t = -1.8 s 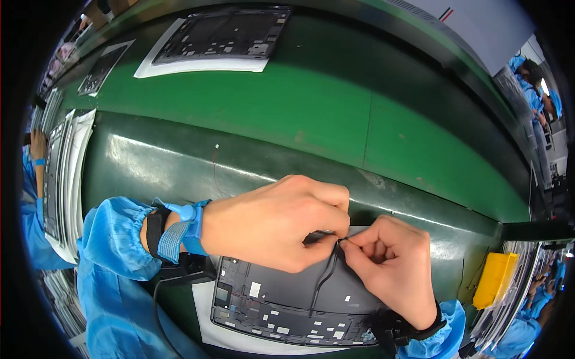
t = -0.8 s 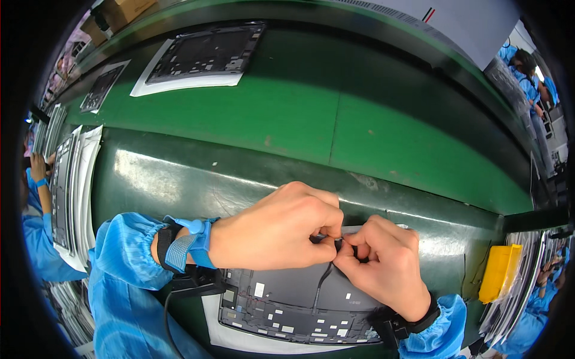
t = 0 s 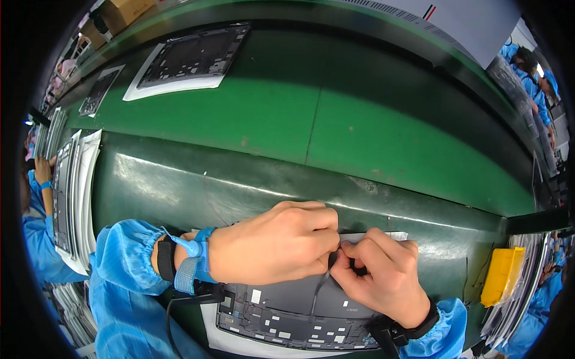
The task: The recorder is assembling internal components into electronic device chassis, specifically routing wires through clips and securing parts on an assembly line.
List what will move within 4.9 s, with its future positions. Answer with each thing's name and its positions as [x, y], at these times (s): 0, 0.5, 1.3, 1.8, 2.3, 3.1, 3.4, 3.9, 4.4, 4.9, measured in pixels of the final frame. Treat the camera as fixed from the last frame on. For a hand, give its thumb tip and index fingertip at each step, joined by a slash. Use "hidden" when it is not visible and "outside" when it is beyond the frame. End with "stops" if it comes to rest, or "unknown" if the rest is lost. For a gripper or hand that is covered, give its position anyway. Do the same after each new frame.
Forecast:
dark tablet chassis on white foam sheet: [301, 294] [301, 294] [289, 248] [327, 105] [347, 96] stops
dark tablet chassis on white foam sheet: hidden hidden [526, 296] [526, 296] [526, 296] [521, 289] [525, 290] [479, 273] [320, 222] [362, 297]
thin black flex cable: [322, 283] [325, 281] [292, 241] [335, 96] hidden hidden hidden hidden hidden hidden
left hand: [318, 252]/[324, 248] [327, 248]/[330, 247] [216, 249]/[204, 247] [279, 62]/[283, 66] [468, 156]/[475, 152] [534, 272]/[528, 271] [543, 278]/[538, 280] [479, 307]/[486, 199] [281, 288]/[286, 256] [312, 219]/[320, 201]
right hand: [348, 252]/[357, 259] [356, 249]/[366, 258] [356, 302]/[366, 305] [332, 302]/[346, 298] [320, 292]/[329, 284] [378, 324]/[394, 316] [374, 331]/[386, 323] outside [475, 282]/[480, 272] [515, 296]/[520, 288]

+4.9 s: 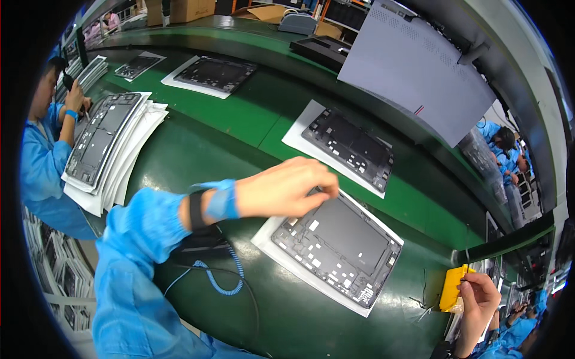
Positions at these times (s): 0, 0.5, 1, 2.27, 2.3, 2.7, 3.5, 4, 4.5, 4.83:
thin black flex cable: [466, 280] [355, 264] [348, 268] [358, 280] [358, 281] [359, 281] [369, 284] [375, 284] [382, 287] [385, 286]
left hand: [325, 201]/[329, 194] [336, 238]/[331, 230] [340, 238]/[341, 233] [356, 254]/[358, 252] [357, 255]/[359, 252] [366, 259]/[364, 251] [374, 262]/[373, 257] [378, 262]/[377, 256] [384, 266]/[385, 262] [387, 265]/[387, 262]
right hand: [465, 284]/[467, 277] [363, 255]/[366, 250] [372, 256]/[374, 249] [371, 266]/[376, 262] [371, 265]/[376, 262] [379, 264]/[382, 258] [384, 267]/[391, 266] [388, 266]/[394, 264] [393, 268]/[401, 269] [396, 269]/[403, 271]

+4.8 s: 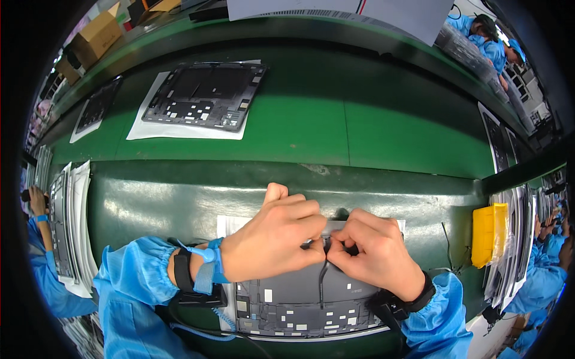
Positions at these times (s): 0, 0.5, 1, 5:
dark tablet chassis on white foam sheet: [496, 142] [496, 142] [496, 142] [373, 278]
thin black flex cable: [323, 272] [333, 272] [345, 271] [345, 271]
left hand: [314, 242]/[304, 242] [328, 242]/[321, 243] [241, 287]/[217, 301] [328, 243]/[316, 214]
right hand: [336, 243]/[346, 245] [350, 241]/[361, 244] [411, 259]/[415, 263] [526, 300]/[535, 289]

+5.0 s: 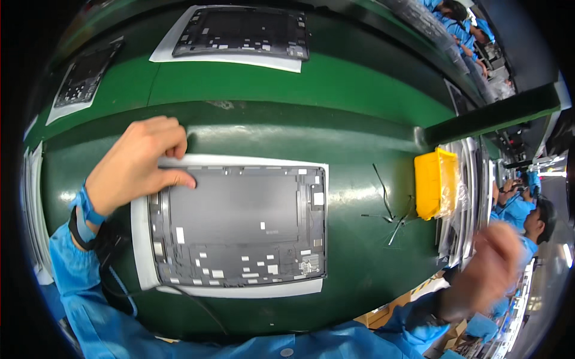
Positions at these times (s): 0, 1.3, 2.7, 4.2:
dark tablet chassis on white foam sheet: [238, 226] [290, 226] stops
thin black flex cable: [377, 216] [374, 209] [243, 206] [287, 177]
left hand: [188, 186]/[169, 153] [206, 185]/[186, 168] [244, 190]/[247, 183] [279, 179]/[285, 166]
right hand: [481, 271]/[493, 257] [398, 197]/[403, 201] [261, 189]/[258, 182] [298, 173]/[298, 169]

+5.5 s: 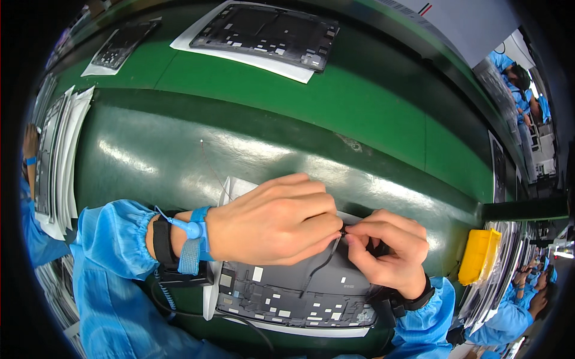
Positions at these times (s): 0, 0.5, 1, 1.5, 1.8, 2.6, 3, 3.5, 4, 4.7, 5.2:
dark tablet chassis on white foam sheet: [296, 274] [296, 274] [296, 274] [296, 274] [296, 274] [296, 274] [296, 274] [296, 274] [296, 274] [324, 270] [370, 120]
thin black flex cable: [323, 263] [317, 254] [335, 257] [346, 262] [334, 260] [346, 260] [345, 257] [354, 257] [357, 256] [360, 262] [358, 99]
left hand: [324, 235]/[334, 226] [315, 223]/[326, 219] [314, 239]/[333, 228] [341, 232]/[340, 228] [324, 229]/[322, 226] [335, 230]/[335, 225] [337, 230]/[337, 224] [340, 230]/[341, 225] [352, 232]/[347, 225] [277, 275]/[252, 284] [334, 61]/[339, 43]
right hand: [349, 236]/[353, 230] [353, 237]/[362, 237] [362, 235]/[370, 230] [364, 231]/[370, 229] [351, 230]/[361, 231] [359, 230]/[372, 233] [360, 230]/[373, 233] [366, 231]/[378, 234] [369, 231]/[384, 235] [429, 266]/[422, 277] [412, 264]/[411, 269]

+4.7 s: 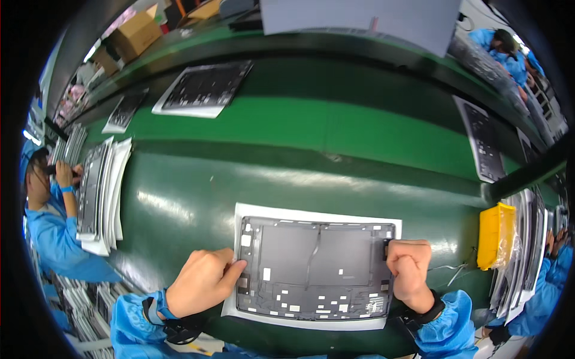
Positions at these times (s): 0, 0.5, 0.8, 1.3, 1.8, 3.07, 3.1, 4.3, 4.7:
dark tablet chassis on white foam sheet: [314, 269] [330, 123] [323, 89] stops
dark tablet chassis on white foam sheet: [482, 142] [482, 142] [482, 142] [470, 135] [433, 149] [355, 268] stops
thin black flex cable: [313, 256] [334, 108] hidden hidden hidden hidden hidden [325, 82] [325, 82]
thin black flex cable: [442, 267] [442, 267] [442, 267] [442, 267] [442, 267] [428, 258] [409, 245] [372, 247] [382, 247]
left hand: [242, 267]/[224, 274] [273, 82]/[276, 64] [304, 69]/[296, 49] [449, 126]/[443, 130] [405, 110]/[403, 107] [322, 215]/[315, 211] [321, 216]/[312, 213] [365, 250]/[376, 228] [373, 246]/[378, 230]
right hand: [398, 258]/[394, 270] [368, 256]/[371, 261] [345, 265]/[353, 265] [320, 286]/[332, 283] [345, 296]/[360, 296] [438, 246]/[439, 233] [407, 248]/[407, 237] [377, 245]/[378, 237] [389, 244]/[388, 237]

